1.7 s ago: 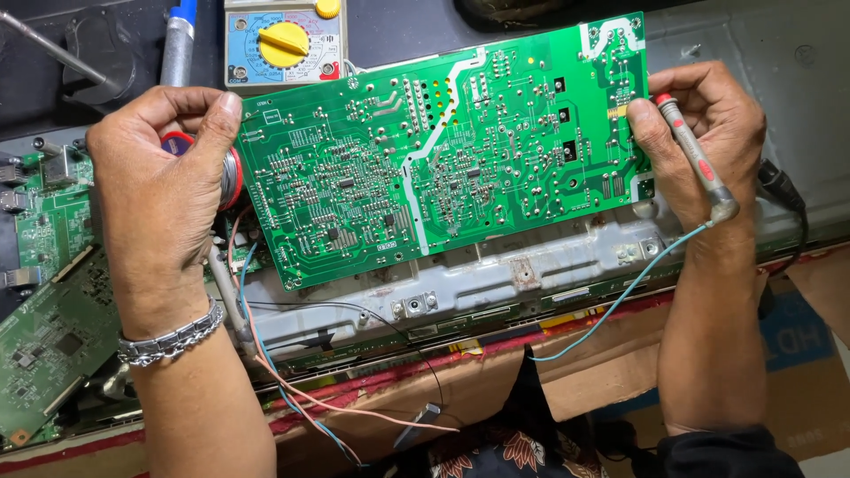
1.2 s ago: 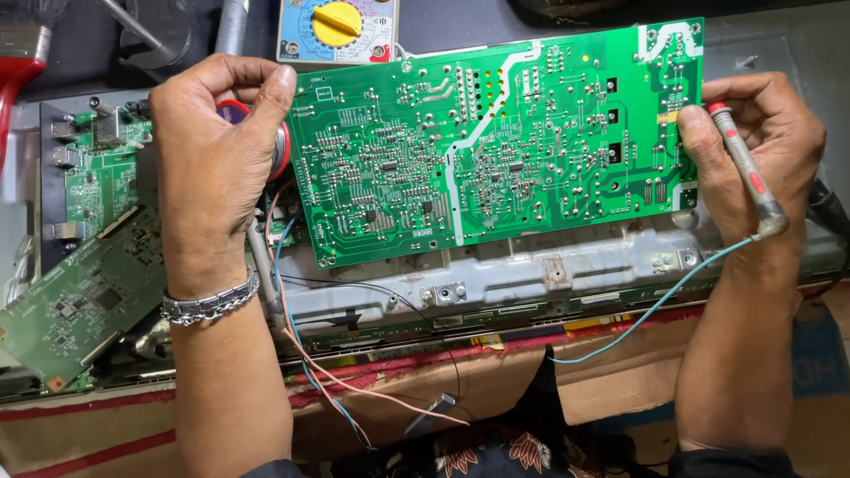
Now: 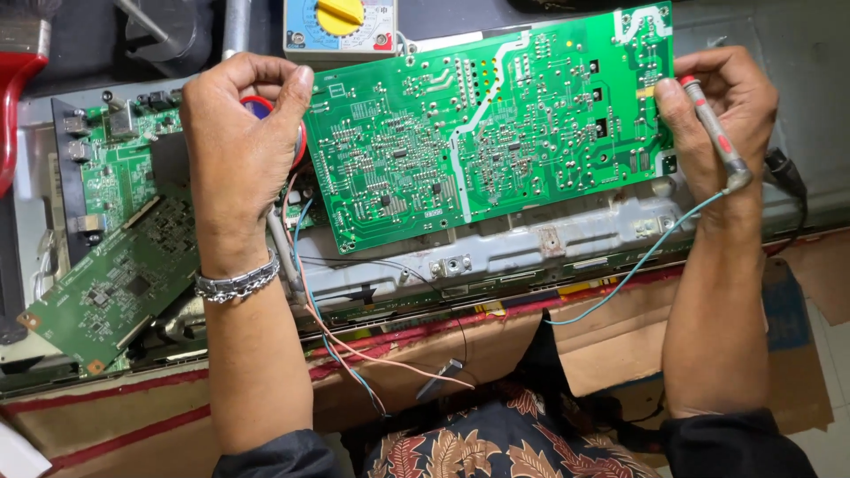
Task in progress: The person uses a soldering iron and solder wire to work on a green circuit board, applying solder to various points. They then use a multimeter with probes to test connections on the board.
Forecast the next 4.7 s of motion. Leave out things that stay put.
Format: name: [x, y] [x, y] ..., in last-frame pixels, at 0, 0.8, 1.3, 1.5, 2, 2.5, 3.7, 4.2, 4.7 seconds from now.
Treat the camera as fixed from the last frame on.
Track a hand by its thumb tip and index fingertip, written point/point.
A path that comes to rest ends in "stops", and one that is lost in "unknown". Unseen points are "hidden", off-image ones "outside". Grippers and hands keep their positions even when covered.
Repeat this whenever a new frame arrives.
red and blue solder wire spool: [270, 127] [264, 123] [259, 122] [257, 123] [258, 120] [259, 121] outside hidden hidden
grey test probe with pink lead: [283, 252] [283, 252] [283, 252] [283, 252] [283, 252] [283, 252] [283, 252] [283, 252] [271, 236]
left hand: [309, 69]/[310, 83] [306, 72]/[298, 77] [302, 73]/[295, 79] [302, 74]/[293, 78] [304, 72]/[295, 77] [307, 75]/[296, 81] outside unknown
right hand: [662, 80]/[676, 68] [662, 82]/[673, 71] [678, 75]/[693, 55] [670, 75]/[687, 55] [668, 76]/[684, 55] [670, 75]/[680, 57] [679, 77]/[686, 61] [690, 71]/[683, 113] unknown

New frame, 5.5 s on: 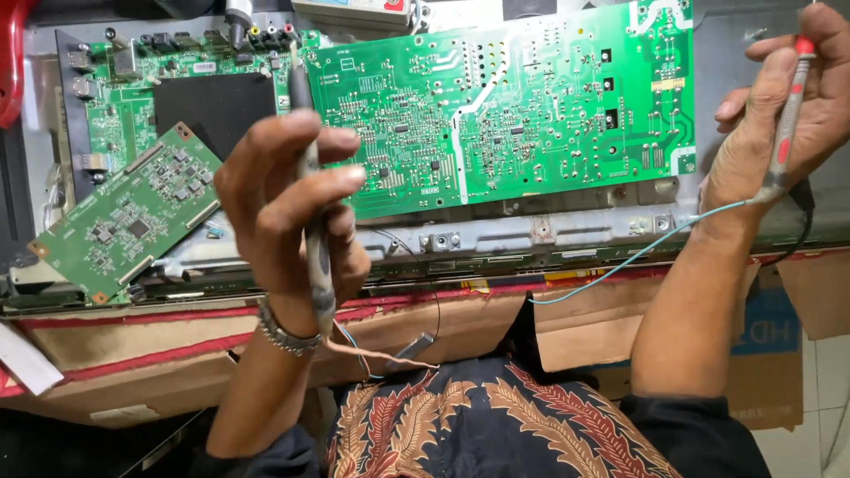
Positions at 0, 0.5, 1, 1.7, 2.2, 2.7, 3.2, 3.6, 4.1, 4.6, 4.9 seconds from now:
red-tipped test probe with blue lead: [788, 119] [813, 104] [682, 157] [561, 171] [613, 197] [583, 202] [565, 190] [567, 186] [570, 186] stops
grey test probe with pink lead: [311, 199] [322, 60] [381, 89] [389, 99] [400, 102] [402, 99] [404, 101] [410, 101] [407, 100] outside outside
left hand: [335, 216]/[345, 174] [358, 51]/[363, 46] [432, 90]/[431, 87] [439, 100]/[436, 94] [450, 110]/[448, 104] [452, 109]/[448, 106] [452, 112]/[448, 109] [451, 107]/[451, 105] [451, 107]/[451, 105] outside outside
right hand: [784, 51]/[802, 18] [824, 68]/[803, 26] [623, 116]/[628, 91] [501, 136]/[497, 138] [561, 152]/[555, 148] [527, 161]/[523, 155] [502, 151]/[498, 148] [501, 152]/[499, 147] [504, 152]/[499, 149] [513, 156]/[504, 155] [514, 157]/[503, 155]

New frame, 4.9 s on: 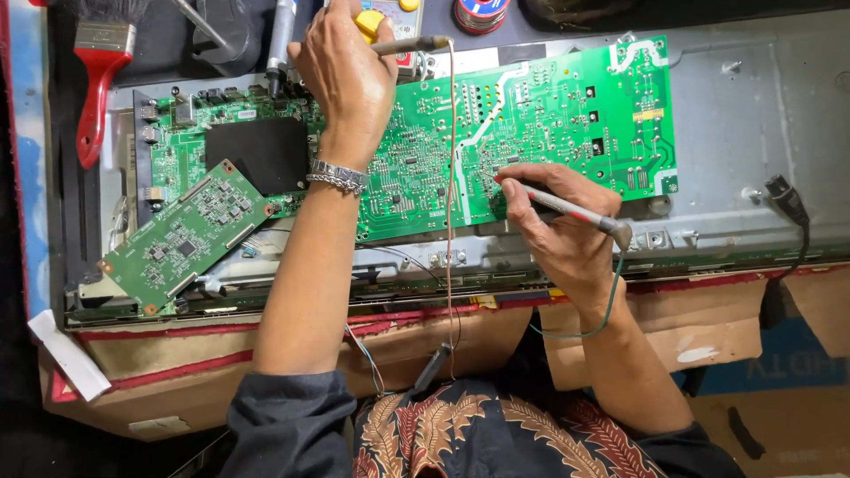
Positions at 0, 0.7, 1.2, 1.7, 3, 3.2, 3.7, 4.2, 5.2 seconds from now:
red-tipped test probe with blue lead: [563, 207] [528, 317] [383, 461] [600, 216] [567, 200] [558, 202] stops
grey test probe with pink lead: [392, 46] [319, 123] [318, 173] [403, 175] [399, 176] [403, 181] stops
left hand: [385, 26]/[361, 11] [358, 34]/[404, 57] [391, 150]/[401, 134] [466, 164]/[459, 138] [457, 153]/[455, 146] [462, 160]/[458, 149] [467, 165]/[462, 158] [467, 163]/[463, 155] [471, 158]/[469, 154]
right hand: [509, 180]/[500, 179] [490, 291]/[470, 247] outside/[338, 465] [551, 187]/[544, 155] [519, 166]/[514, 159] [508, 172]/[507, 163] [501, 176]/[499, 174] stops

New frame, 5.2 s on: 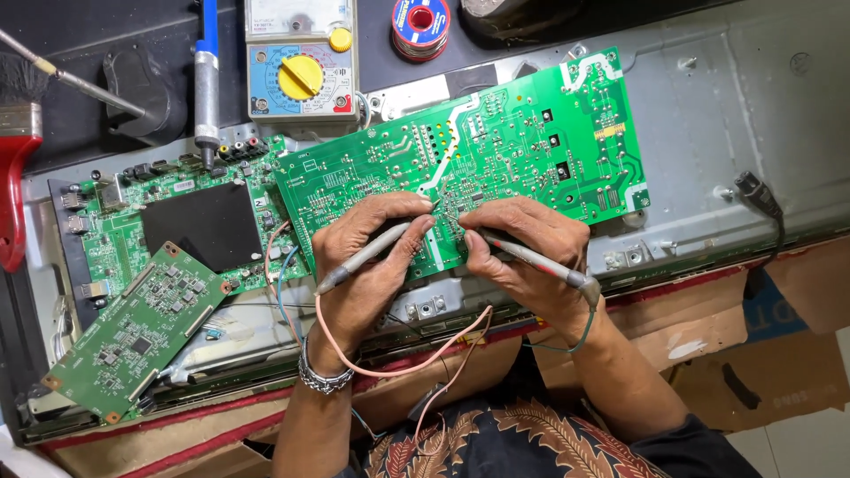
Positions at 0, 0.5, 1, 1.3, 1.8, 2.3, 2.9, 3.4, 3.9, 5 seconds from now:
red-tipped test probe with blue lead: [531, 258] [531, 258] [562, 249] [609, 149] [589, 155] [578, 150] [579, 151] [578, 151] [581, 150] [690, 171]
grey test probe with pink lead: [369, 252] [370, 253] [367, 239] [398, 155] [410, 138] [420, 146] [426, 142] [427, 142] [428, 142] [287, 301]
left hand: [431, 215]/[429, 211] [430, 214]/[429, 210] [428, 197]/[424, 191] [458, 125]/[454, 120] [470, 108]/[465, 105] [485, 119]/[478, 113] [486, 119]/[480, 115] [486, 121]/[477, 116] [489, 121]/[482, 114] [279, 221]/[295, 194]
right hand: [462, 228]/[464, 226] [464, 228]/[465, 226] [497, 212]/[493, 199] [543, 116]/[536, 108] [533, 119]/[529, 110] [521, 117]/[518, 111] [519, 118]/[515, 112] [518, 120]/[515, 113] [520, 121]/[516, 117] [663, 126]/[657, 105]

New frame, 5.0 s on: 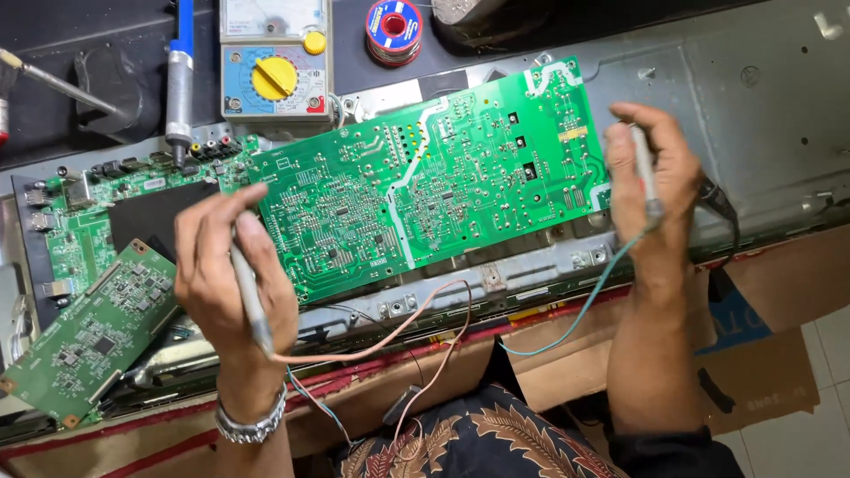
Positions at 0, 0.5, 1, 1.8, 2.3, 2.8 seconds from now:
red-tipped test probe with blue lead: [645, 173] [625, 178] stops
grey test probe with pink lead: [250, 295] [292, 310] stops
left hand: [242, 214]/[261, 189] [285, 242]/[255, 217] stops
right hand: [619, 129]/[614, 110] [585, 142]/[586, 121] stops

